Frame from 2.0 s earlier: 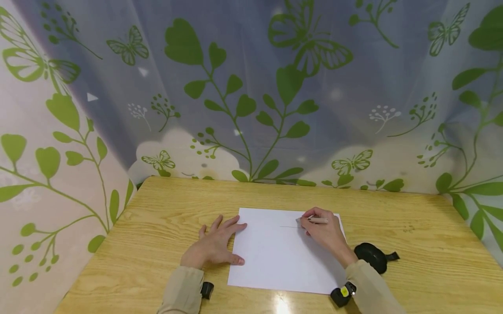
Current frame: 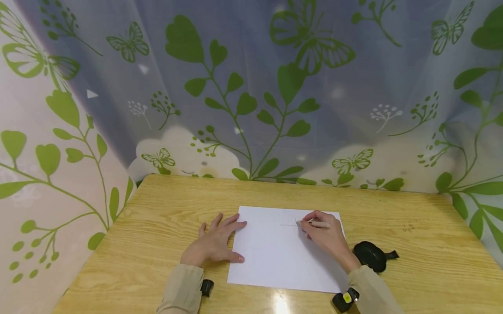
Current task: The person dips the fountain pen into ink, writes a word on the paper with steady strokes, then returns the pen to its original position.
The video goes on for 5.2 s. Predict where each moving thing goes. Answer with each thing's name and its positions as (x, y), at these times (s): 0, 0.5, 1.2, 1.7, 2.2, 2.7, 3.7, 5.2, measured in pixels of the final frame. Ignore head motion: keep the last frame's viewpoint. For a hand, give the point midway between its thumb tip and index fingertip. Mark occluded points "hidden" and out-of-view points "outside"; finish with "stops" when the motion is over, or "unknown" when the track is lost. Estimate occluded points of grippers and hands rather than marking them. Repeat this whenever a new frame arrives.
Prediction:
white fountain pen: (315, 223) (316, 225) (315, 226) (315, 227) (316, 229) (315, 231) (314, 236) (312, 240)
right hand: (299, 219) (299, 221) (300, 221) (299, 223) (299, 225) (299, 227) (297, 231) (295, 235)

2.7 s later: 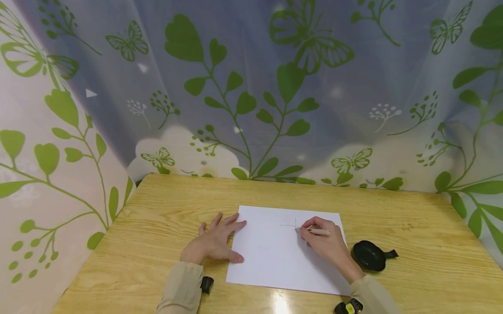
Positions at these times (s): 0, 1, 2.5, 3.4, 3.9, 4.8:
white fountain pen: (314, 230) (313, 235) (311, 240) (309, 242) (308, 244) (306, 246)
right hand: (298, 226) (297, 230) (295, 234) (294, 237) (292, 239) (291, 241)

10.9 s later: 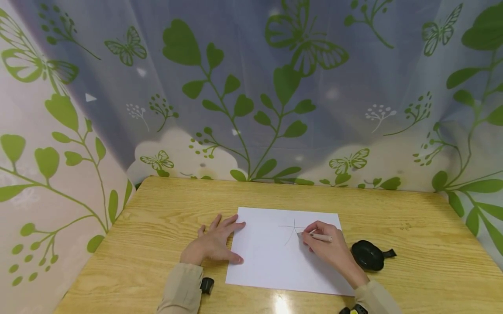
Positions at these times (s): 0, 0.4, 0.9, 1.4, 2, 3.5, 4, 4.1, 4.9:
white fountain pen: (316, 235) (316, 237) (317, 239) (318, 240) (319, 243) (324, 250) stops
right hand: (300, 231) (301, 232) (302, 233) (303, 235) (304, 238) (307, 242) stops

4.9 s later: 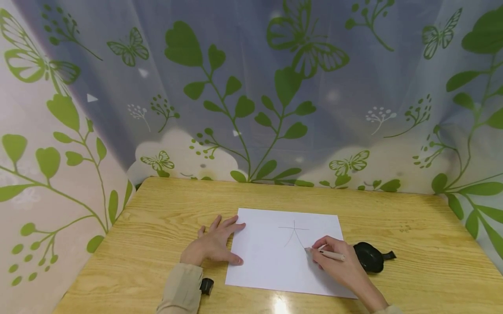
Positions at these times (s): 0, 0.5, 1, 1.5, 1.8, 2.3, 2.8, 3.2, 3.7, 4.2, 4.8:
white fountain pen: (325, 253) (327, 250) (342, 250) (360, 257) (381, 264) (405, 269) (409, 271) (411, 275) (401, 278) (393, 276) (392, 276)
right hand: (308, 245) (309, 241) (320, 239) (345, 243) (366, 244) (386, 248) (391, 251) (392, 257) (385, 262) (377, 261) (377, 262)

